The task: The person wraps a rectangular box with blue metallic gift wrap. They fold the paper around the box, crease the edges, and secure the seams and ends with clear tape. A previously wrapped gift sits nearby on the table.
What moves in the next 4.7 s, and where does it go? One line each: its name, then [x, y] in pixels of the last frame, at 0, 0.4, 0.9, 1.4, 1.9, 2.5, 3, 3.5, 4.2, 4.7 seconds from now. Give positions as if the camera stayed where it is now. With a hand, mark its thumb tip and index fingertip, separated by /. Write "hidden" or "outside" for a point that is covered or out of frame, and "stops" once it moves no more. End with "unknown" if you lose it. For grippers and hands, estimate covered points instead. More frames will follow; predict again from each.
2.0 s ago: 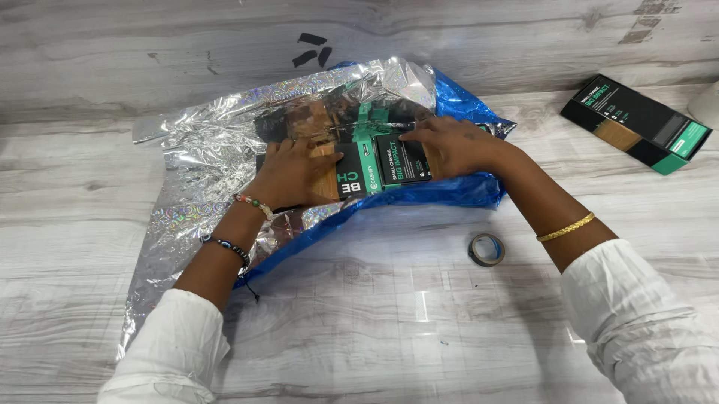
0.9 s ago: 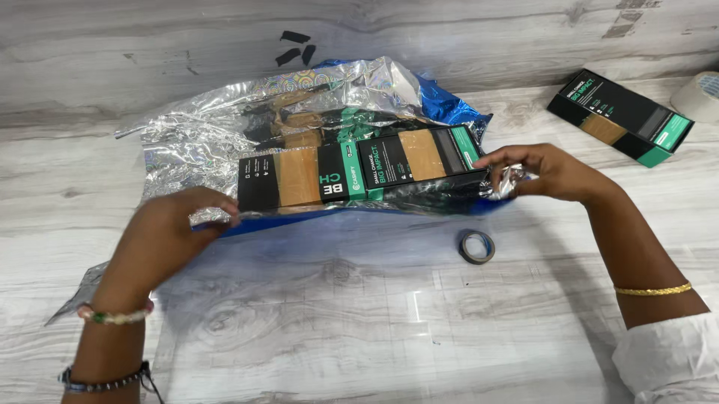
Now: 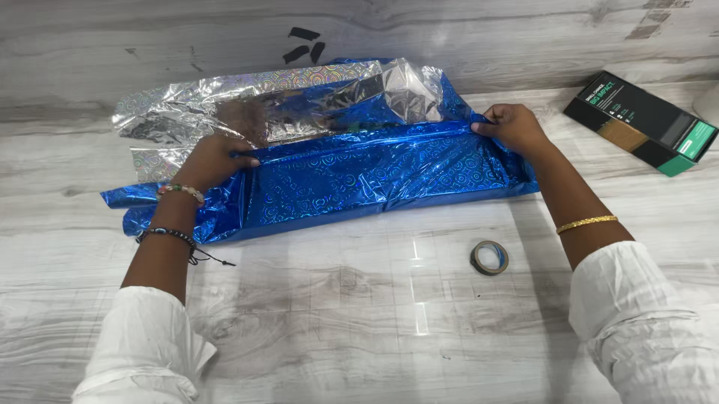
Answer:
blue metallic wrapping paper sheet: [331, 159] [332, 170] [328, 177] [332, 175] [328, 178] [333, 187] [334, 188] [331, 186] [332, 187] [336, 181]
left hand: [255, 166]/[251, 153] [261, 174]/[260, 163] [296, 219]/[268, 179] [280, 213]/[264, 181] [272, 214]/[256, 182] stops
right hand: [474, 130]/[484, 131] [472, 132]/[477, 133] [487, 142]/[502, 160] [480, 137]/[488, 136] [475, 150]/[484, 152] [489, 155]/[507, 156] [408, 167]/[412, 159] [487, 149]/[495, 158] [430, 142]/[462, 140] [504, 114]/[513, 115]

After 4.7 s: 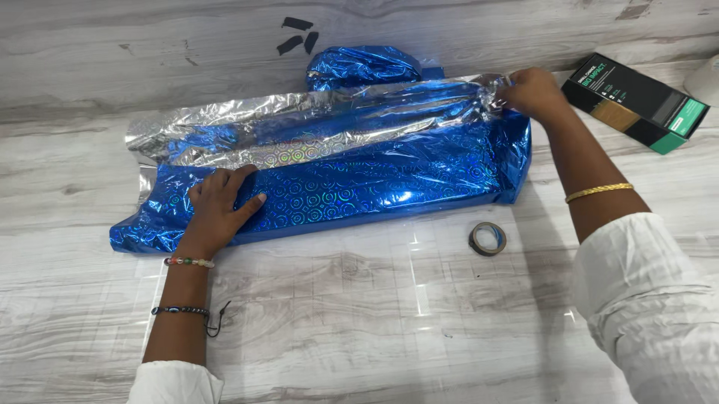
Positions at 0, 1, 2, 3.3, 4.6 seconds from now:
blue metallic wrapping paper sheet: [331, 166] [322, 167] [325, 169] [330, 171] [333, 186]
left hand: [264, 200]/[253, 170] [269, 169]/[246, 179] [401, 166]/[381, 155] [256, 165]/[250, 174] [338, 193]/[330, 196]
right hand: [499, 93]/[508, 94] [485, 138]/[479, 117] [513, 143]/[506, 140] [395, 152]/[404, 156] [396, 157]/[402, 159]

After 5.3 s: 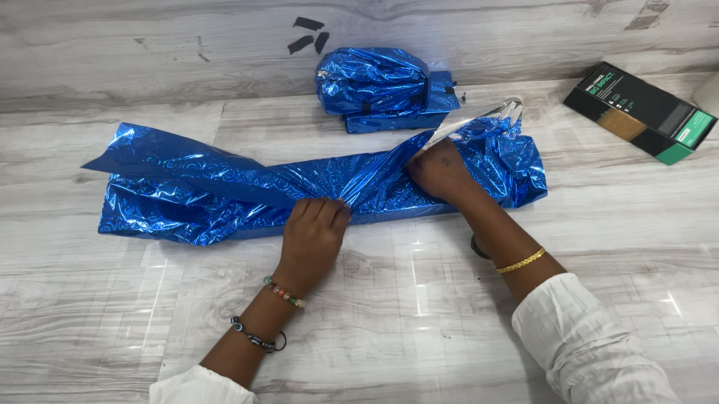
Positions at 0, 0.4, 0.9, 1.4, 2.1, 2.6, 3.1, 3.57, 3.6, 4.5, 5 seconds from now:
blue metallic wrapping paper sheet: [328, 185] [331, 184] [330, 184] [329, 184] [328, 181] [329, 182] [331, 181] [331, 181] [331, 181] [330, 184] [364, 175]
left hand: [342, 218]/[346, 207] [344, 214]/[348, 204] [343, 216]/[348, 207] [344, 214]/[346, 208] [343, 219]/[347, 215] [346, 218]/[348, 217] [346, 222]/[349, 220] [348, 227]/[352, 224] [348, 228]/[352, 224] [349, 229]/[350, 228] [320, 211]/[326, 162]
right hand: [409, 161]/[412, 163] [424, 166]/[419, 156] [454, 147]/[442, 122] [511, 158]/[517, 156] [479, 174]/[473, 180] [417, 210]/[420, 200] [430, 215]/[427, 211] [423, 214]/[422, 210] [421, 213]/[422, 209] [400, 217]/[378, 150] [427, 212]/[393, 161]

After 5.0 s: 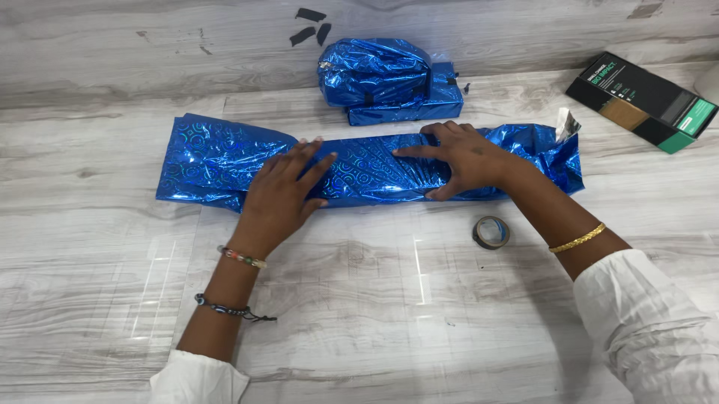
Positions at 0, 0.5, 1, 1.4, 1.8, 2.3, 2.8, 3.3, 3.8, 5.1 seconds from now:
blue metallic wrapping paper sheet: [368, 168] [375, 164] [380, 166] [383, 164] [370, 170] [349, 173] stops
strip of black tape: [311, 15] [311, 15] [311, 15] [311, 15] [311, 15] [311, 15] [311, 15] hidden hidden [400, 198]
left hand: [326, 205]/[331, 156] [291, 202]/[301, 187] [287, 220]/[301, 201] [389, 184]/[379, 144] [399, 199]/[394, 142] [378, 202]/[388, 161] [379, 202]/[390, 168] [381, 200]/[394, 165] [384, 202]/[394, 167] [382, 208]/[393, 173]
right hand: [431, 204]/[397, 155] [435, 198]/[402, 150] [434, 199]/[401, 150] [435, 200]/[404, 151] [431, 200]/[402, 150] [407, 202]/[384, 132] [333, 50]/[333, 40] [294, 15]/[296, 15] [295, 9]/[298, 7] [405, 197]/[401, 179]

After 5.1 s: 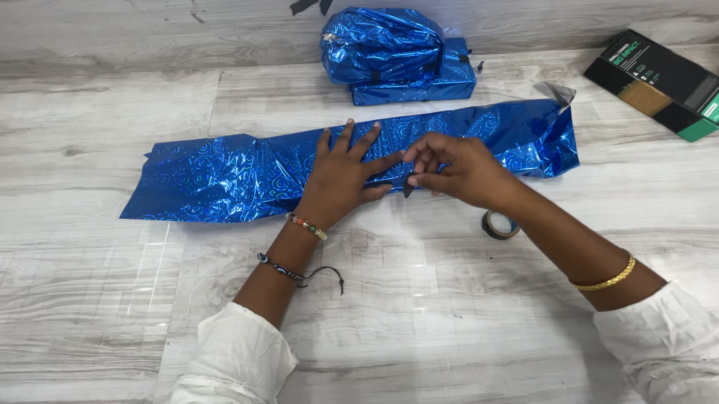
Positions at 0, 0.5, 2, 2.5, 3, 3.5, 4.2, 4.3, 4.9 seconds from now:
blue metallic wrapping paper sheet: [357, 160] [358, 161] [356, 161] [357, 161] [358, 161] [355, 160] [351, 148] [352, 151] [375, 151]
strip of black tape: [409, 185] [398, 189] [399, 181] [401, 179] [426, 128] stops
left hand: [388, 195]/[401, 158] [391, 195]/[404, 157] [394, 194]/[405, 153] [394, 194]/[400, 157] [393, 196]/[394, 146] [327, 206]/[338, 166] [319, 184]/[325, 148] [315, 184]/[319, 148] [325, 167]/[330, 122]
right hand: [414, 184]/[410, 165] [404, 198]/[399, 173] [402, 196]/[403, 171] [405, 164]/[410, 155] [416, 190]/[411, 147] [427, 200]/[413, 151] [438, 164]/[422, 139] [438, 169]/[422, 135] [481, 145]/[466, 115]

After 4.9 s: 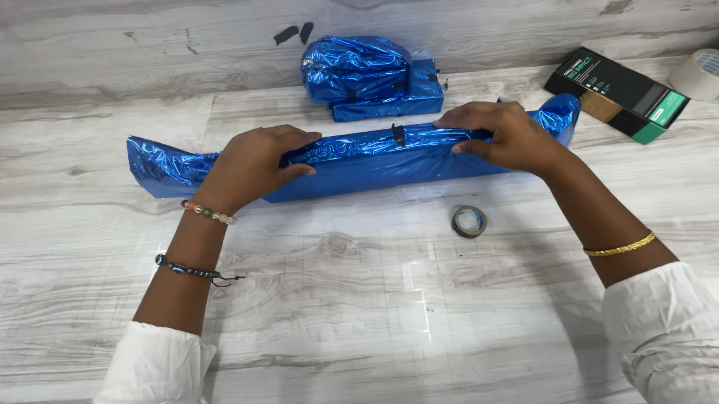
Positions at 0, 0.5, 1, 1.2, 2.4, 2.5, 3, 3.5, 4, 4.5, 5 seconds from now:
blue metallic wrapping paper sheet: [359, 160] [366, 166] [370, 168] [371, 168] [348, 171] [349, 172] [355, 185] [355, 187] [382, 179] [382, 178] [370, 179]
left hand: [315, 176]/[319, 137] [272, 189]/[271, 142] [260, 199]/[255, 170] [261, 189]/[254, 182] [246, 191]/[253, 183] [247, 203]/[248, 199] [162, 255]/[166, 234] [160, 206]/[160, 205] [278, 136]/[266, 120] [194, 132]/[215, 123] [203, 190]/[231, 171]
right hand: [453, 153]/[438, 128] [474, 163]/[461, 122] [525, 172]/[515, 107] [527, 170]/[514, 117] [521, 155]/[512, 138] [519, 155]/[511, 143] [513, 187]/[509, 142] [256, 258]/[263, 194] [296, 183]/[295, 156] [285, 202]/[276, 156] [294, 189]/[287, 166]

